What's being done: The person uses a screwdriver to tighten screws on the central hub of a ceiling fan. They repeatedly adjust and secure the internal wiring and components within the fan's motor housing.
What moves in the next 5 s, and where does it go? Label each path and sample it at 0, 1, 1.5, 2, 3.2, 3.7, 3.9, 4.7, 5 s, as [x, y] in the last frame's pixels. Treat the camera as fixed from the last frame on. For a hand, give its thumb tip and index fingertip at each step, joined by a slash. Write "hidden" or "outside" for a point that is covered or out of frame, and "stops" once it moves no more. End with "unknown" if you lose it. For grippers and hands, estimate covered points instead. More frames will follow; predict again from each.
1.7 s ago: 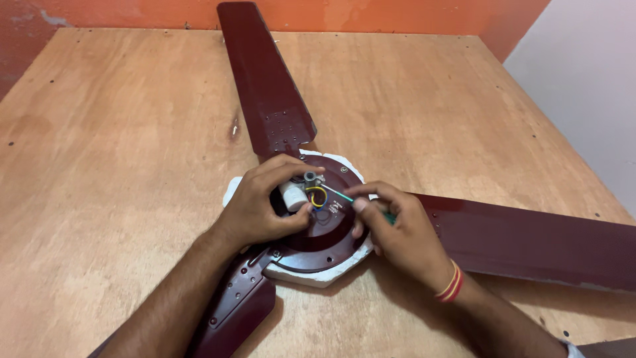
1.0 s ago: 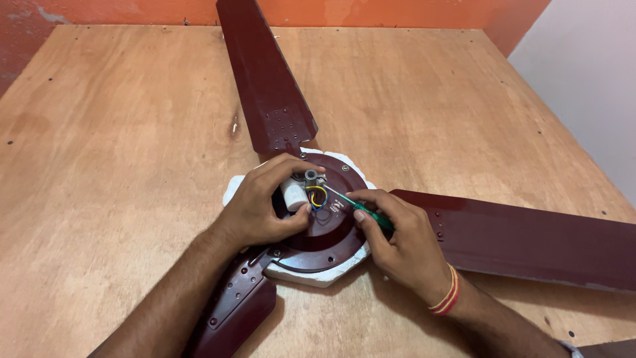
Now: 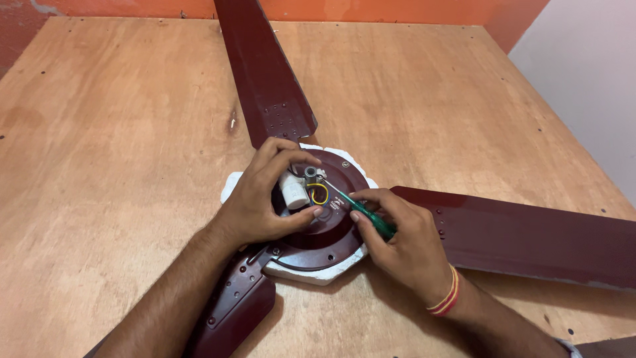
green-handled screwdriver: [359, 206] [340, 197] [354, 196] [348, 206] [358, 209] [357, 202] [367, 181] [362, 197] [366, 205]
right hand: [352, 215]/[354, 193] [364, 230]/[347, 201] [353, 198]/[349, 191] [352, 217]/[346, 197] [355, 217]/[352, 194] [354, 210]/[357, 193] [361, 188]/[361, 170] [359, 206]/[361, 187] [365, 214]/[368, 195]

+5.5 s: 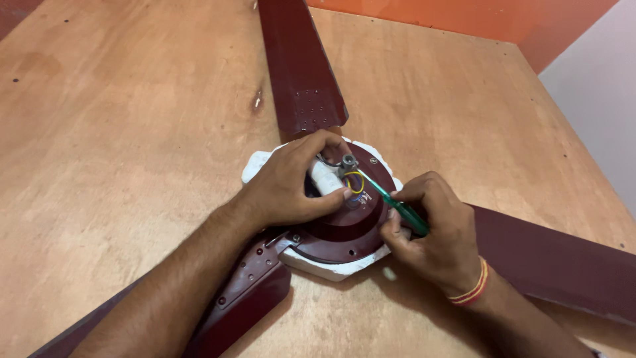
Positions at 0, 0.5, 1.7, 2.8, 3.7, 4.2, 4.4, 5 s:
green-handled screwdriver: [393, 202] [391, 200] [391, 191] [383, 189] [380, 193] [387, 197] stops
left hand: [346, 197]/[344, 151] [347, 196]/[345, 153] [344, 198]/[340, 155] [343, 198]/[337, 158] [333, 197]/[342, 144] [327, 197]/[341, 145] [329, 197]/[341, 145] [331, 201]/[342, 141]
right hand: [392, 210]/[403, 194] [391, 210]/[399, 191] [398, 199]/[396, 186] [388, 186]/[382, 193] [389, 211]/[387, 195] [388, 206]/[393, 191] stops

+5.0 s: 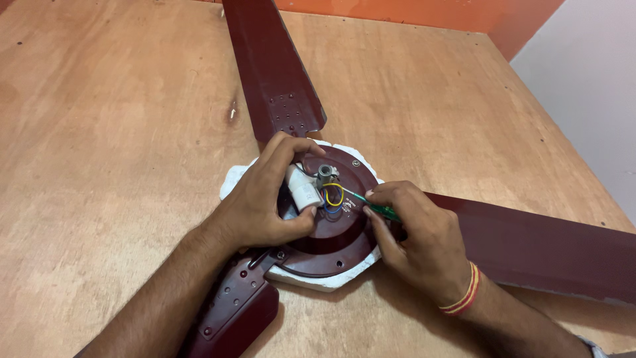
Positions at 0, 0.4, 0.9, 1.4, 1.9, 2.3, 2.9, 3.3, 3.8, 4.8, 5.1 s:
green-handled screwdriver: [370, 203] [366, 207] [376, 200] [368, 209] [353, 212] [369, 202] [368, 185] [357, 189] [358, 181] [361, 178] [366, 176]
white cylindrical capacitor with wires: [302, 188] [304, 192] [304, 193] [302, 191] [321, 206] [345, 195] [338, 195] [345, 201] [342, 192] stops
left hand: [312, 213]/[317, 149] [321, 216]/[323, 159] [321, 216]/[324, 159] [311, 197]/[317, 163] [310, 192]/[309, 173] [321, 190]/[324, 162] [323, 187]/[321, 174] [343, 225]/[344, 184] [246, 356]/[234, 307] [313, 168]/[329, 156] [308, 167]/[306, 158]
right hand: [369, 212]/[373, 195] [362, 215]/[366, 196] [381, 216]/[384, 193] [374, 223]/[378, 204] [376, 249]/[365, 222] [384, 220]/[382, 199] [382, 201]/[374, 180] [370, 188]/[371, 180] [365, 194]/[367, 180] [376, 184]/[376, 174] [383, 188]/[383, 168]

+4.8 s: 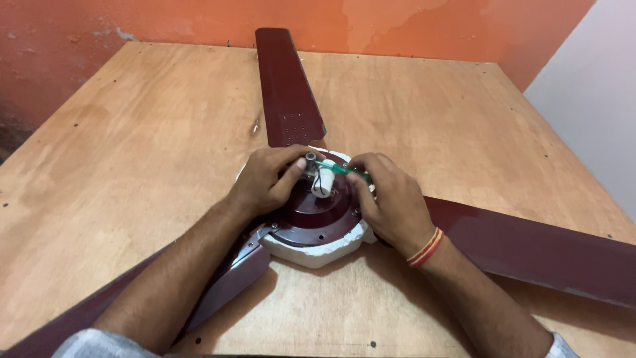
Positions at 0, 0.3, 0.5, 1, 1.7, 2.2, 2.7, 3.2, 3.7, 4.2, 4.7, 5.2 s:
green-handled screwdriver: [341, 169] [343, 166] [342, 170] [350, 164] [347, 165] [348, 164] [350, 164] [351, 163] [340, 176] [352, 170] [338, 205] [333, 197]
left hand: [303, 162]/[317, 154] [300, 161]/[300, 155] [300, 161]/[300, 157] [289, 159]/[295, 160] [288, 169]/[295, 164] [295, 161]/[297, 163] [297, 164]/[299, 165] [280, 149]/[287, 153] [303, 162]/[312, 159] [302, 160]/[306, 158] [309, 170]/[310, 158] [307, 171]/[315, 160]
right hand: [353, 174]/[354, 166] [356, 175]/[356, 160] [362, 167]/[365, 175] [369, 168]/[366, 155] [365, 168]/[364, 157] [365, 170]/[365, 158] [367, 168]/[367, 157] [368, 167]/[367, 157] [353, 178]/[354, 166] [378, 164]/[372, 178] [348, 222]/[344, 216] [343, 224]/[340, 211]

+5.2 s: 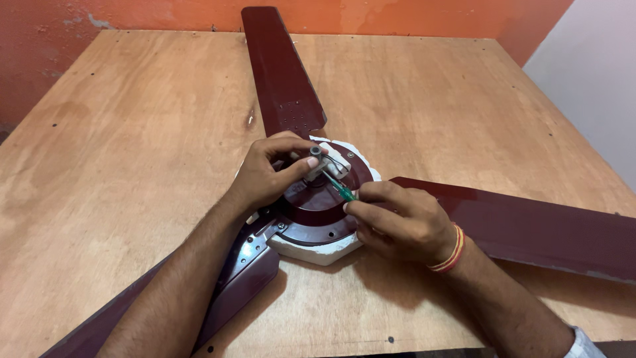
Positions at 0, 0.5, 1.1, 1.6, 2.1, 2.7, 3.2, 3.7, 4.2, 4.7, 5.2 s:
green-handled screwdriver: [344, 192] [343, 193] [341, 196] [342, 190] [356, 179] [340, 184] [351, 183] stops
white cylindrical capacitor with wires: [335, 161] [335, 162] [333, 162] [331, 161] [331, 156] [325, 155] stops
right hand: [355, 219]/[352, 206] [348, 218]/[350, 207] [349, 220]/[348, 209] [353, 212]/[353, 194] [364, 188]/[367, 172] [353, 197]/[344, 174] [353, 191]/[352, 177] [350, 192]/[348, 175] [354, 192]/[350, 173] [354, 194]/[349, 174] [355, 187]/[352, 175]

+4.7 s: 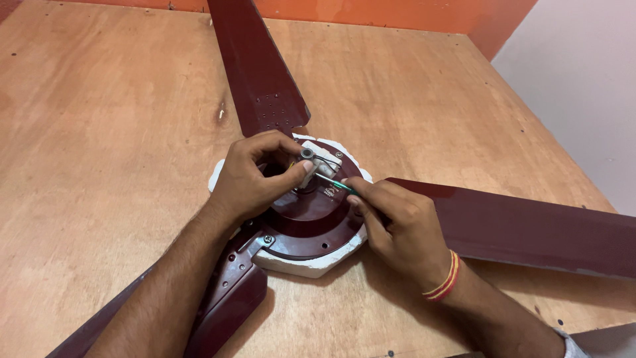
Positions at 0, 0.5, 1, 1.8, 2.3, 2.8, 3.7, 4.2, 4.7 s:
green-handled screwdriver: [346, 188] [346, 188] [342, 190] [344, 188] [346, 187] [343, 186] [336, 185] [338, 181] [330, 183]
right hand: [353, 202]/[348, 180] [353, 194]/[348, 179] [348, 201]/[344, 182] [349, 200]/[345, 180] [348, 197]/[343, 177] [347, 191]/[339, 178] [345, 202]/[340, 179] [345, 181]/[331, 199] [346, 202]/[336, 177]

